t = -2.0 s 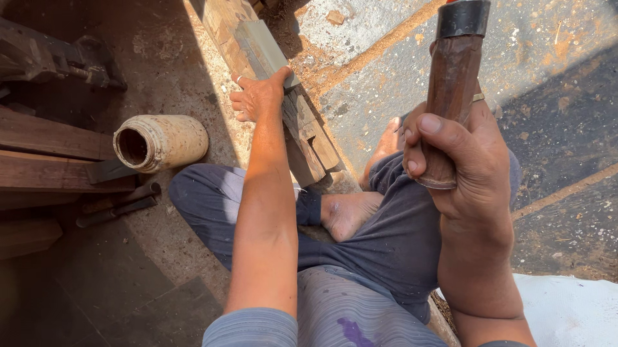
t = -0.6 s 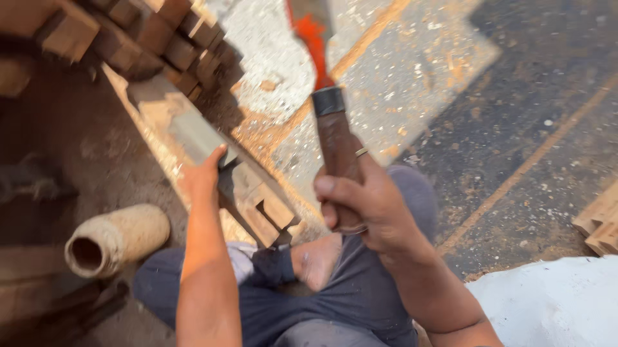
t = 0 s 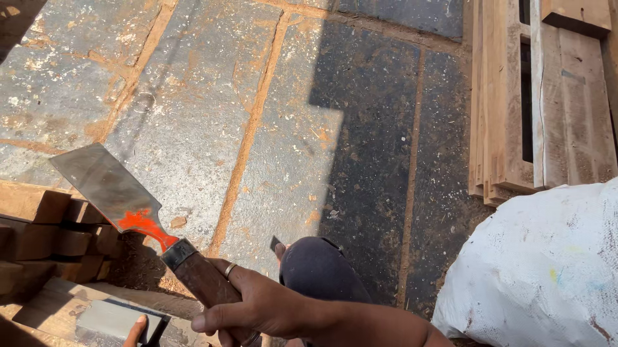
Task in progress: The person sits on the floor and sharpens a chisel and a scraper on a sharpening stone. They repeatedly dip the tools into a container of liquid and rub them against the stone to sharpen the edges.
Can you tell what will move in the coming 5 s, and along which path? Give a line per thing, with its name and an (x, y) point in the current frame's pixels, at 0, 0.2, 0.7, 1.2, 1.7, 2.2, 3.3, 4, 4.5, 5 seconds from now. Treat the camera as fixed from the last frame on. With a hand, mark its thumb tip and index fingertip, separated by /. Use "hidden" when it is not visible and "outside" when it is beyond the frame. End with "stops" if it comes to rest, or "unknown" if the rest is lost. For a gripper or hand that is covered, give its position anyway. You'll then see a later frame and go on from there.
wide chisel with orange neck and wooden handle: (164, 239) (165, 239) (170, 246) (165, 250) (154, 261) outside outside outside (174, 297) (149, 282)
left hand: (157, 273)/(151, 267) (143, 301)/(123, 319) (128, 316)/(127, 318) outside outside outside outside outside outside outside
right hand: (204, 319)/(194, 275) (203, 319)/(195, 281) (216, 316)/(221, 298) (219, 306)/(221, 285) (195, 314)/(185, 278) outside/(171, 337) outside outside/(172, 328) (211, 316)/(201, 278) (206, 303)/(187, 272)

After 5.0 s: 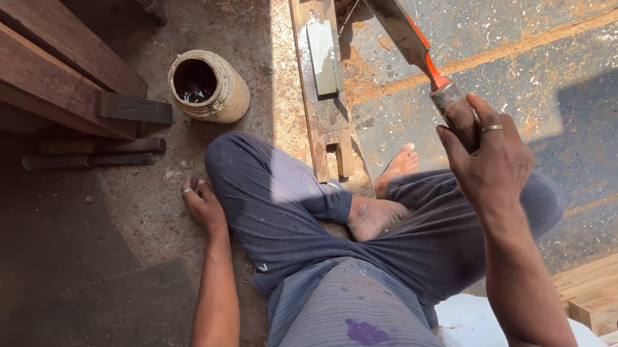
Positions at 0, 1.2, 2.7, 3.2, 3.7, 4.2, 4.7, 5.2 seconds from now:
wide chisel with orange neck and wooden handle: (436, 78) (453, 83) (392, 110) (394, 109) (387, 103) (376, 103) (369, 92) (370, 80)
left hand: (200, 183)/(189, 176) (294, 138)/(279, 116) (396, 94)/(390, 62) (402, 72)/(391, 39) (397, 72)/(391, 38) (382, 88)/(382, 50) (377, 83)/(383, 42) (374, 74)/(375, 38)
right hand: (441, 134)/(473, 99) (455, 118)/(473, 83) (412, 118)/(402, 100) (412, 110)/(400, 92) (404, 105)/(392, 87) (392, 111)/(379, 93) (388, 103)/(377, 83) (390, 94)/(380, 74)

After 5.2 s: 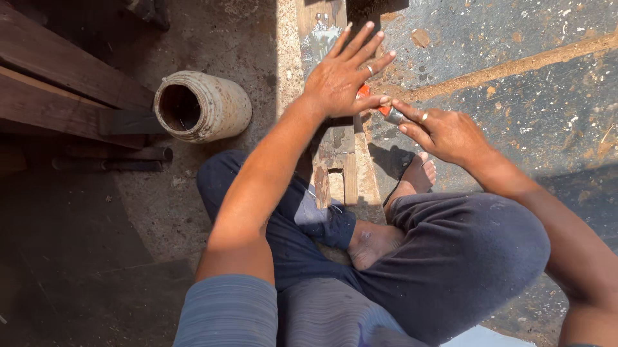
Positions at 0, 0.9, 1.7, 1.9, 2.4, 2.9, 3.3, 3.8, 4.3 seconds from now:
wide chisel with orange neck and wooden handle: (381, 108) (370, 188) (345, 145) (348, 114) (360, 111) (348, 137) (347, 119) (352, 124) (349, 131)
left hand: (387, 99)/(394, 52) (226, 188)/(199, 167) (398, 130)/(395, 106) (405, 106)/(399, 78) (417, 99)/(403, 81) (399, 124)/(389, 105) (405, 97)/(387, 83) (406, 97)/(387, 85) (399, 117)/(384, 102)
right hand: (403, 128)/(395, 100) (376, 239)/(373, 235) (343, 193)/(359, 166) (352, 172)/(366, 147) (363, 170)/(376, 146) (351, 185)/(364, 160) (354, 166)/(365, 144) (356, 166)/(369, 143) (356, 171)/(365, 150)

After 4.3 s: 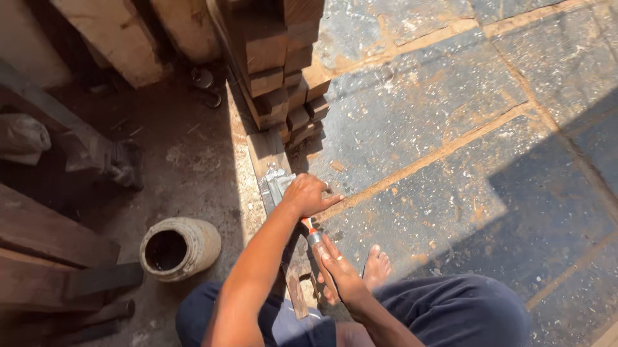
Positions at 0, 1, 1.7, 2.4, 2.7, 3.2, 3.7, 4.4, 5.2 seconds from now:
wide chisel with orange neck and wooden handle: (310, 227) (313, 235) (314, 281) (309, 249) (313, 272) (321, 277) (317, 256) (349, 307) (359, 212)
left hand: (344, 206)/(328, 200) (344, 205)/(331, 200) (338, 242)/(327, 232) (344, 227)/(326, 216) (344, 241)/(330, 228) (354, 246)/(336, 235) (351, 220)/(328, 210) (375, 260)/(365, 244) (359, 196)/(345, 201)
right hand: (328, 257)/(327, 240) (332, 272)/(327, 259) (338, 300)/(326, 281) (329, 283)/(326, 265) (331, 297)/(329, 275) (335, 300)/(334, 277) (331, 279)/(328, 256) outside/(366, 317) (388, 217)/(379, 205)

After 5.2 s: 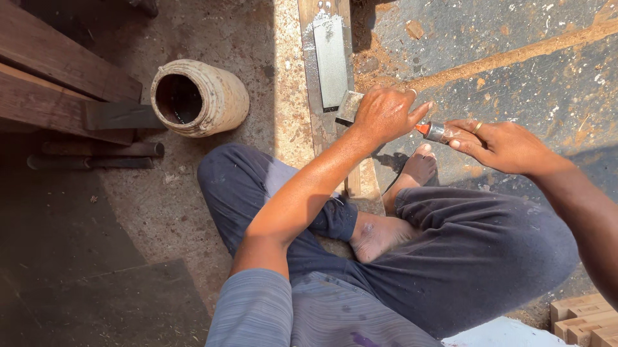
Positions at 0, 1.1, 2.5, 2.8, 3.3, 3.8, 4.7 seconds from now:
wide chisel with orange neck and wooden handle: (417, 126) (408, 40) (388, 110) (389, 40) (417, 75) (406, 83) (392, 133)
left hand: (427, 106)/(405, 105) (427, 16)/outside (398, 91)/(400, 65) (404, 28)/(399, 3) (434, 58)/(412, 41) (423, 68)/(398, 58) (408, 127)/(399, 96)
right hand: (453, 145)/(448, 124) (439, 74)/(438, 44) (417, 127)/(404, 103) (421, 76)/(416, 48) (451, 106)/(447, 79) (439, 112)/(432, 86) (421, 154)/(412, 129)

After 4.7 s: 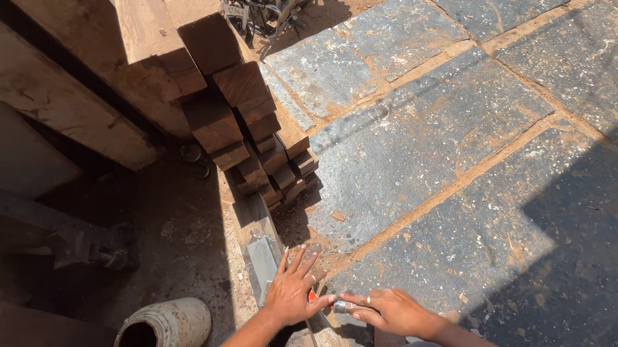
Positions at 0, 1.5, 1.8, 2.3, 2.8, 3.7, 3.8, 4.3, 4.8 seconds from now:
wide chisel with orange neck and wooden handle: (323, 303) (312, 276) (388, 308) (374, 322) outside (294, 345) (291, 335) (300, 335) (281, 330)
left hand: (332, 294)/(322, 267) (320, 266)/(314, 231) (378, 336)/(371, 292) outside/(215, 346) (302, 340)/(297, 302) (324, 307)/(322, 283) (321, 294)/(318, 276) (329, 295)/(326, 277) (312, 295)/(312, 265)
right hand: (353, 315)/(338, 293) (338, 293)/(325, 266) (434, 334)/(417, 287) outside outside outside outside/(306, 336) outside/(313, 339) outside/(297, 330)

